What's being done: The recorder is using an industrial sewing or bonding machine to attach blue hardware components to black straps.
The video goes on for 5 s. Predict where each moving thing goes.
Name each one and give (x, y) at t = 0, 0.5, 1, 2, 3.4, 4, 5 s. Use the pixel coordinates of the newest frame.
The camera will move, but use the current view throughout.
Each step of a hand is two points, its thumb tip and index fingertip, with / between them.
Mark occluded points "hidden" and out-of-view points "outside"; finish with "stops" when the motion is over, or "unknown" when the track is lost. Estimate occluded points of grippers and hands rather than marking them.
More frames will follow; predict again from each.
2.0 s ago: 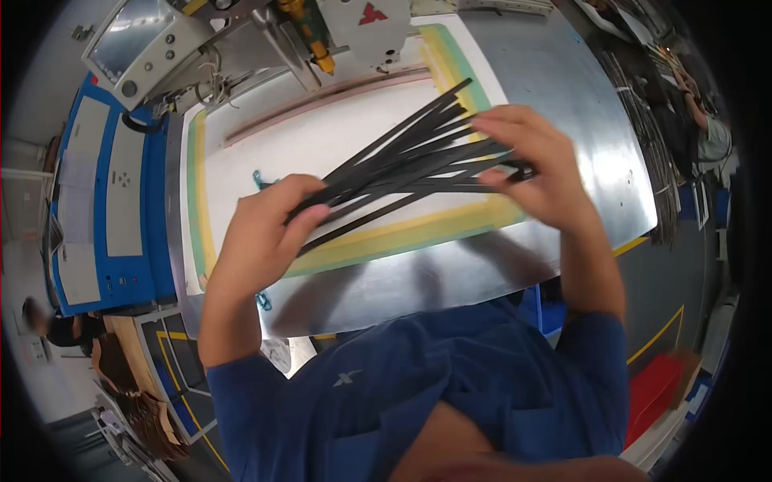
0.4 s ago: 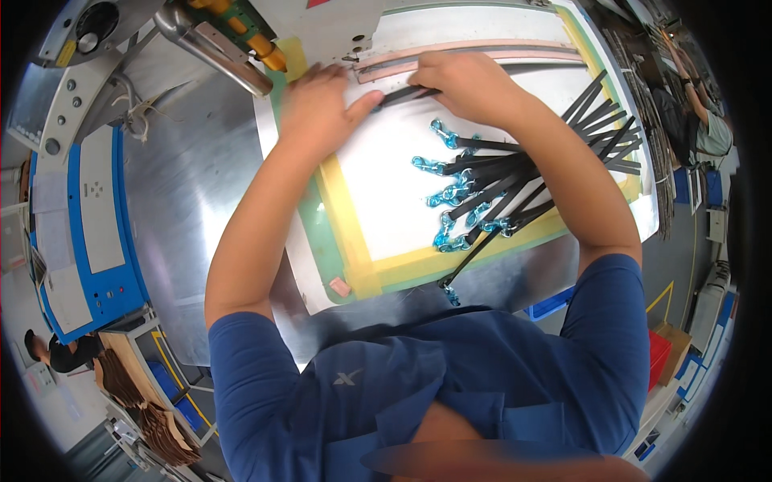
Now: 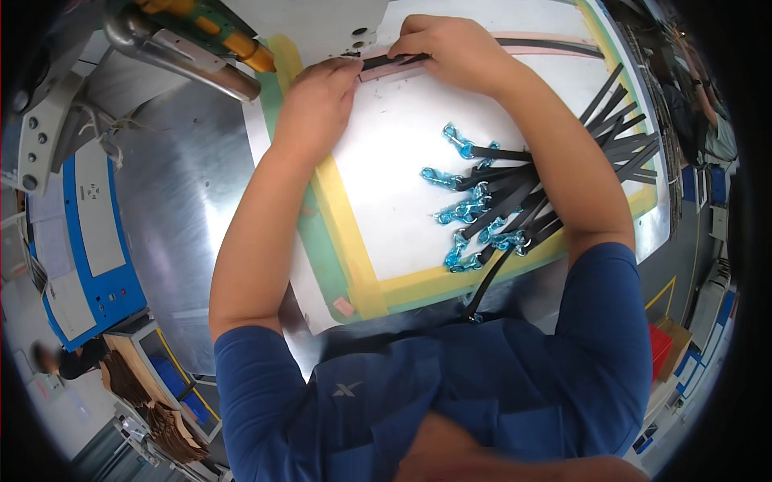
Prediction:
small black thread snips: (413, 59) (407, 66) (399, 66) hidden (411, 75) (405, 80) (395, 88)
left hand: (355, 84)/(359, 65) (337, 84)/(357, 68) (331, 84)/(355, 67) (348, 88)/(355, 67) (350, 109)/(354, 96) (359, 97)/(358, 67) (362, 104)/(351, 69)
right hand: (425, 53)/(398, 51) (415, 58)/(394, 61) (408, 58)/(387, 63) (392, 59)/(395, 30) (403, 80)/(400, 64) (409, 82)/(401, 65) (411, 75)/(398, 71)

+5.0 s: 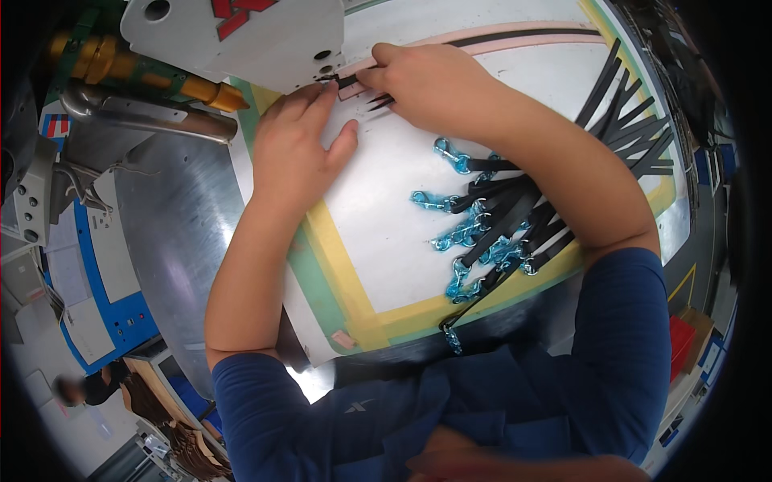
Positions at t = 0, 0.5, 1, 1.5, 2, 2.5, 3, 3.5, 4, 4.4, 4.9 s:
black strap with blue clasp: (476, 40) (475, 42) (479, 37) (481, 40) (482, 42) (483, 38) (490, 36) (445, 47) (457, 45) (449, 46) (450, 44)
white template board with yellow and green taped edges: (473, 147) (473, 147) (473, 147) (473, 147) (473, 147) (473, 147) (475, 140) (475, 130) (473, 135) (468, 131) (479, 131)
small black thread snips: (382, 102) (385, 104) (383, 103) (380, 107) (381, 109) (380, 96) (410, 82) (448, 66) hidden hidden hidden
left hand: (347, 124)/(331, 88) (351, 130)/(330, 89) (355, 129)/(330, 88) (357, 133)/(331, 93) (359, 133)/(332, 92) (363, 122)/(333, 86) (369, 123)/(339, 83) (375, 120)/(343, 87) (380, 122)/(341, 85) (404, 112)/(366, 75) (409, 109)/(377, 71)
right hand: (397, 86)/(384, 83) (399, 91)/(384, 83) (395, 89)/(383, 83) (395, 96)/(370, 80) (394, 98)/(385, 87) (397, 91)/(376, 74) (427, 82)/(405, 61) (470, 63)/(455, 56) (505, 56)/(490, 50) (502, 57)/(481, 49) (538, 52)/(510, 42)

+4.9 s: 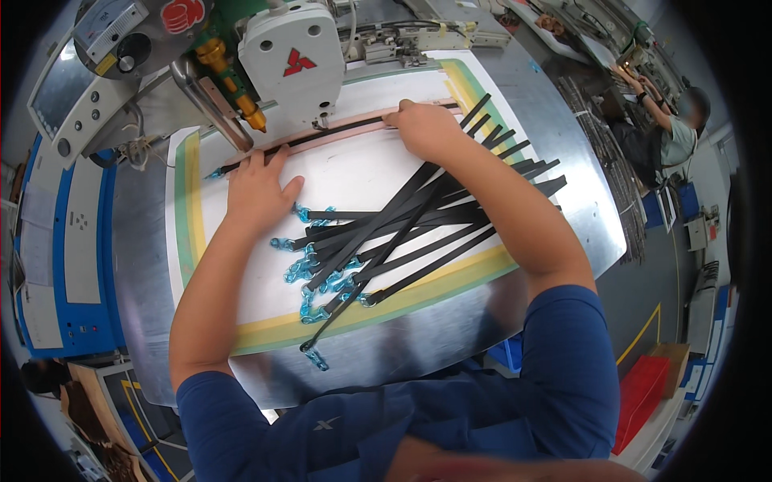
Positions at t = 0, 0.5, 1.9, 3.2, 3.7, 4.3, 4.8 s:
black strap with blue clasp: (332, 130) (334, 131) (324, 135) (316, 138) (316, 139) (309, 140) (319, 135)
small black thread snips: hidden hidden hidden hidden hidden (427, 107) (446, 122)
left hand: (294, 180)/(279, 151) (340, 165)/(320, 138) (396, 153)/(367, 132) (304, 170)/(281, 151) (233, 185)/(218, 173) (225, 183)/(208, 177) (229, 180)/(210, 173)
right hand: (410, 127)/(391, 123) (408, 128)/(394, 125) (442, 128)/(428, 121) (439, 130)/(422, 121) (430, 121)/(424, 108) (429, 114)/(427, 101) (471, 237)/(424, 181)

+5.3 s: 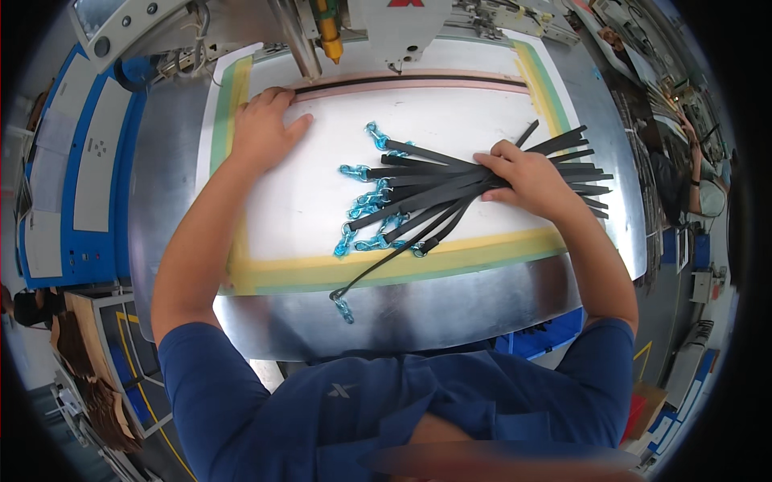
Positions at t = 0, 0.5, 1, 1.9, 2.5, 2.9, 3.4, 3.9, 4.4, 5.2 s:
bundle of black straps with blue clasps: (473, 181) (480, 171) (496, 165) stops
black strap with blue clasp: (404, 77) (469, 77) (500, 79) (496, 79) (490, 78) (492, 78) (493, 80) (497, 80) (508, 82) (475, 79)
white template board with yellow and green taped edges: (404, 148) (456, 148) (474, 148) (473, 149) (471, 150) (471, 150) (471, 150) (474, 149) (475, 148) (474, 142)
small black thread snips: (491, 115) (513, 145) (477, 122) (423, 94) (423, 94) (429, 91) (427, 92) (421, 91) (442, 89) (477, 90)
left hand: (303, 118)/(289, 93) (359, 127)/(360, 93) (417, 112)/(401, 77) (394, 109)/(381, 74) (401, 109)/(386, 78) (405, 109)/(387, 83) (405, 110)/(387, 82) (405, 110)/(385, 79) (401, 109)/(388, 76) (409, 104)/(402, 79)
right hand: (488, 200)/(481, 158) (485, 165)/(477, 121) (436, 72)/(436, 71) (431, 93)/(419, 86) (428, 94)/(414, 85) (433, 91)/(419, 82) (432, 92)/(417, 82) (434, 93)/(415, 83) (454, 91)/(438, 82) (491, 94)/(473, 84)

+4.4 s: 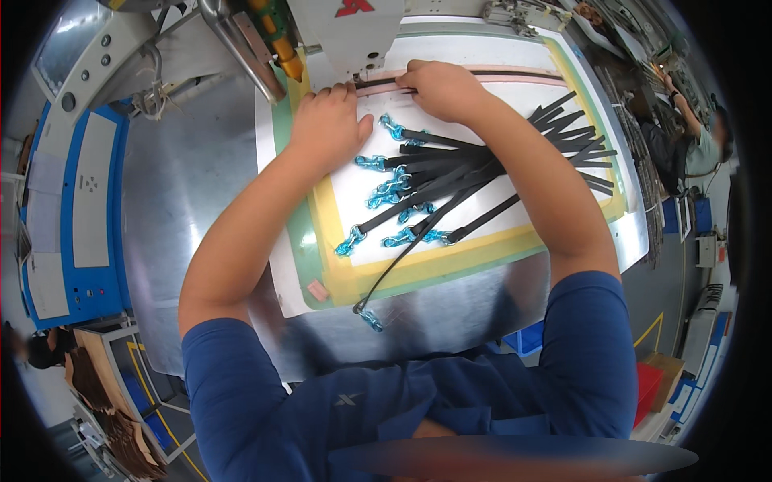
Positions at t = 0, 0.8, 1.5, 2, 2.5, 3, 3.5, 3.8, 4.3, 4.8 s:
black strap with blue clasp: (475, 72) (440, 75) (449, 75) (446, 74) (449, 73) (443, 73) (427, 75) (423, 79) (417, 79) (349, 88)
white template board with yellow and green taped edges: (449, 147) (447, 141) (449, 142) (450, 141) (455, 140) (450, 145) (441, 146) (438, 149) (434, 149) (426, 143)
small black thread snips: (408, 90) (445, 86) hidden hidden hidden hidden hidden hidden hidden hidden
left hand: (367, 118)/(350, 86) (374, 111)/(364, 86) (390, 106)/(384, 83) (422, 104)/(415, 80) (447, 103)/(431, 80) (460, 107)/(446, 79) (474, 106)/(456, 79) (483, 105)/(467, 77) (483, 108)/(461, 76) (287, 104)/(266, 94)
right hand: (420, 91)/(403, 84) (459, 88)/(440, 80) (488, 84)/(465, 79) (499, 87)/(476, 81) (514, 87)/(492, 81) (536, 91)/(515, 82) (525, 91)/(507, 84) (517, 92)/(501, 81) (509, 96)/(495, 88) (510, 99)/(501, 93)

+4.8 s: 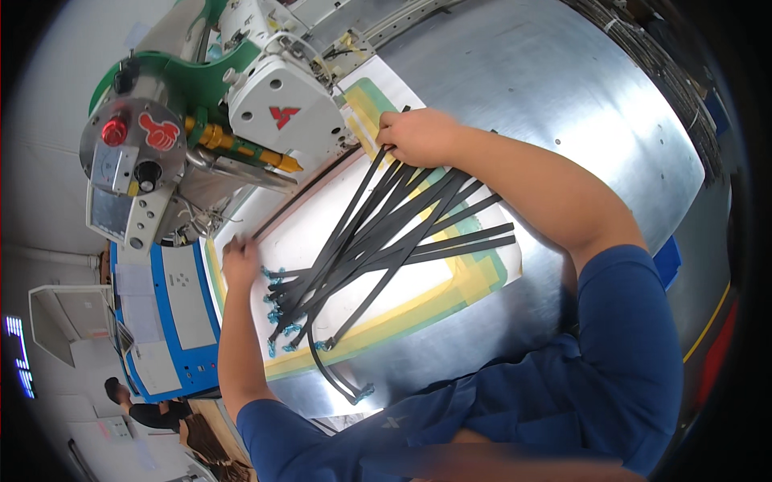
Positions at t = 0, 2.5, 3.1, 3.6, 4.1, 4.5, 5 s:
bundle of black straps with blue clasps: (350, 247) (350, 247) (350, 247) (350, 247) (350, 247) (350, 247) (422, 219)
black strap with blue clasp: (293, 198) hidden (708, 243) hidden hidden hidden hidden
black strap with blue clasp: hidden (312, 310) (315, 278) (302, 312) (282, 347) (319, 254) (331, 181)
left hand: (249, 241)/(237, 235) (288, 327)/(281, 336) (304, 353)/(294, 351) (269, 364)/(268, 360) (219, 377)/(226, 366) (245, 327)/(250, 321) (282, 254)/(284, 249)

